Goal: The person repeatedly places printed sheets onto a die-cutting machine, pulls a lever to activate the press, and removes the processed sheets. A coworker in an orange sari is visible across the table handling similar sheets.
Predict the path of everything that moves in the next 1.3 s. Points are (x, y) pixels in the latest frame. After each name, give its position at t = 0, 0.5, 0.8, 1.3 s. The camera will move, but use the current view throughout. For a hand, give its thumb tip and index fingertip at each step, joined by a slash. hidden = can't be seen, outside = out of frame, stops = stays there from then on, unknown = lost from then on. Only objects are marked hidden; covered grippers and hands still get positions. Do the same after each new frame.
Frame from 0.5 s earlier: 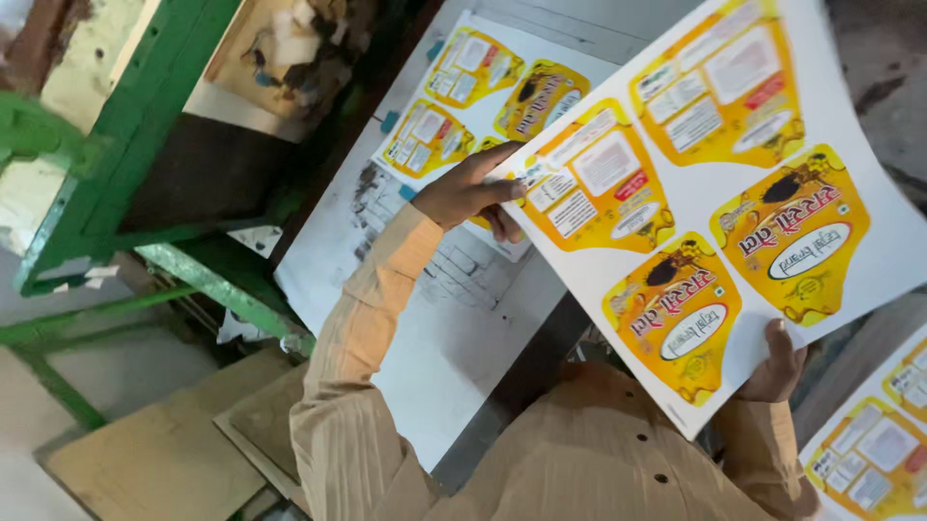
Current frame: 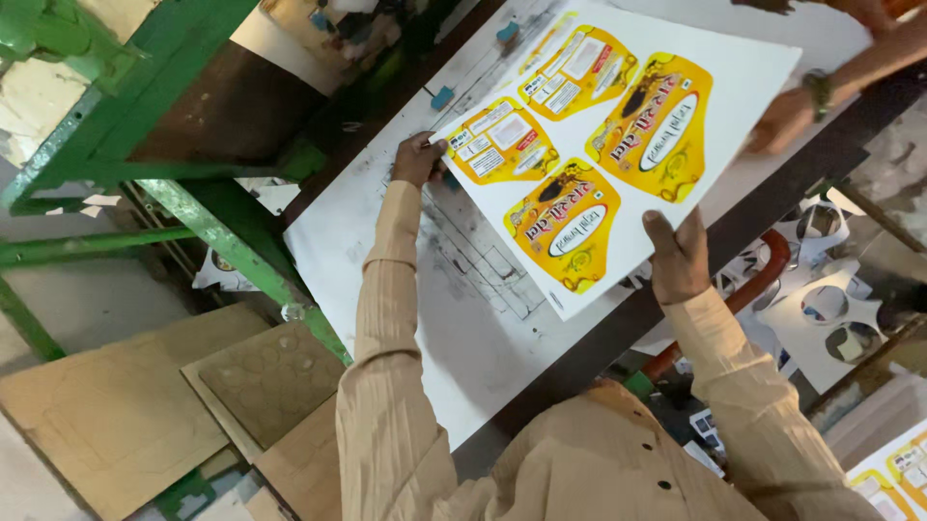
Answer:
white sheet printed with four yellow labels: (598, 149) (556, 128) stops
left hand: (445, 142)/(447, 136) (427, 131)/(419, 137) stops
right hand: (650, 218)/(660, 180) (648, 189)/(650, 157) (695, 347)/(699, 329) (680, 293)/(702, 274)

